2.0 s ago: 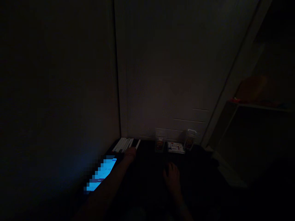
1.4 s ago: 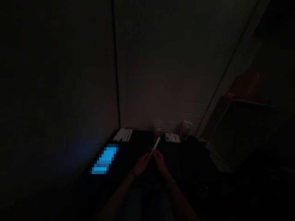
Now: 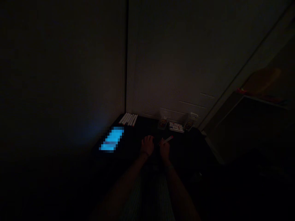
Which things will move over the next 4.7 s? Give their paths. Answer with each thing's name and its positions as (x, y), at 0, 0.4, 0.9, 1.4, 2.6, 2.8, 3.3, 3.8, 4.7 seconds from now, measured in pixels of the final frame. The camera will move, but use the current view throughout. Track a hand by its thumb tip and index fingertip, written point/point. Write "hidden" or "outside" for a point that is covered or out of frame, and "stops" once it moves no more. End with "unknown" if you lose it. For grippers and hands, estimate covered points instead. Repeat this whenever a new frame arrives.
white marker pen: (167, 141) (172, 141) (172, 139) (169, 137) (163, 134) (164, 135) (160, 132) (158, 133) (155, 139)
left hand: (153, 143)/(155, 139) (154, 140)/(154, 139) (159, 146)/(156, 139) (154, 139)/(155, 139) (157, 145)/(156, 139) (158, 146)/(158, 141) (157, 143)/(157, 144) (157, 143)/(156, 140) (154, 142)/(156, 138)
right hand: (162, 139)/(159, 144) (166, 139)/(164, 138) (172, 139)/(167, 140) (167, 138)/(163, 141) (158, 139)/(157, 141) (159, 139)/(157, 140) (161, 138)/(160, 136) (157, 140)/(157, 138) (156, 141)/(157, 138)

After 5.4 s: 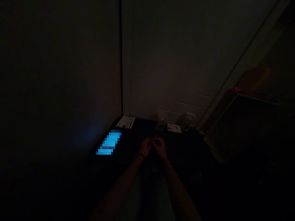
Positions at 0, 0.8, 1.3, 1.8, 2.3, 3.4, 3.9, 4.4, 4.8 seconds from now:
white marker pen: (153, 140) (156, 133) (155, 140) (152, 139) (156, 135) (153, 140) (153, 140) (154, 137) (168, 113)
left hand: (152, 143)/(154, 140) (154, 144)/(154, 141) (151, 143)/(153, 140) (152, 144)/(153, 141) (154, 144)/(154, 142) (152, 144)/(154, 141) (153, 144)/(154, 141) (154, 142)/(154, 140) (153, 141)/(149, 133)
right hand: (153, 142)/(154, 140) (155, 141)/(155, 140) (154, 142)/(154, 139) (153, 143)/(153, 139) (155, 141)/(154, 139) (153, 142)/(153, 140) (155, 142)/(156, 138) (158, 139)/(156, 134) (176, 112)/(176, 110)

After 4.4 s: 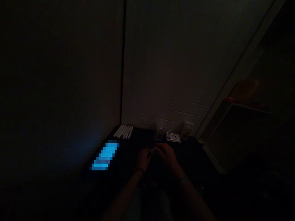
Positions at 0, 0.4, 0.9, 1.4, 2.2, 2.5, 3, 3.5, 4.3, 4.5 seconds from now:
white marker pen: (153, 149) (168, 123) (163, 125) hidden hidden hidden hidden hidden hidden hidden
white marker pen: (131, 132) (131, 132) (131, 132) (131, 132) (131, 132) (131, 132) (131, 132) (133, 134) (163, 149) (163, 145)
left hand: (154, 153)/(153, 151) (152, 152)/(148, 143) (149, 152)/(149, 146) (149, 153)/(149, 148) (137, 138)/(137, 135) (133, 138)/(131, 135) (131, 138)/(129, 133) (133, 139)/(133, 142) (155, 156)/(157, 154) (159, 158)/(161, 150)
right hand: (158, 150)/(156, 145) (176, 122)/(175, 120) (163, 122)/(164, 122) (162, 125)/(164, 125) (164, 150)/(164, 147) (163, 149)/(162, 147) (163, 149)/(162, 147) (162, 149)/(161, 149) (160, 149)/(157, 150) (160, 148)/(157, 152)

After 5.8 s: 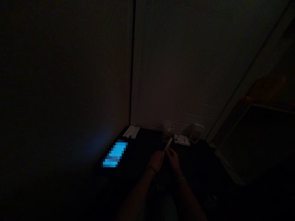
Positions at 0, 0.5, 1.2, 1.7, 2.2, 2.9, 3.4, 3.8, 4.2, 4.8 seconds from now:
right hand: (168, 150)/(166, 149) (167, 151)/(166, 149) (172, 148)/(168, 149) stops

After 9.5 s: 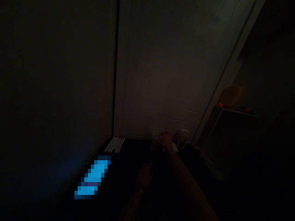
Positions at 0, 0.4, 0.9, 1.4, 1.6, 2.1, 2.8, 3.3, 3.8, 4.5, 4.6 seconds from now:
white marker pen: (121, 144) (121, 144) (121, 144) (121, 144) (126, 145) (126, 145) (133, 149) (149, 161) (150, 161) (169, 142) (170, 134)
left hand: (153, 170)/(154, 164) (153, 170)/(154, 165) (143, 162)/(144, 159) (129, 153)/(127, 151) (128, 153)/(127, 151) (131, 155)/(130, 152) (129, 153)/(129, 156) (143, 160)/(143, 165) (143, 161)/(143, 162) (144, 161)/(143, 166) (144, 161)/(143, 166)
right hand: (161, 134)/(161, 135) (165, 154)/(166, 150) (158, 162)/(162, 157) (158, 162)/(161, 158) (158, 162)/(160, 158) (158, 162)/(160, 158) (158, 161)/(160, 158) (160, 158)/(157, 159) (161, 160)/(159, 158) (181, 144)/(178, 141) (182, 137)/(179, 135)

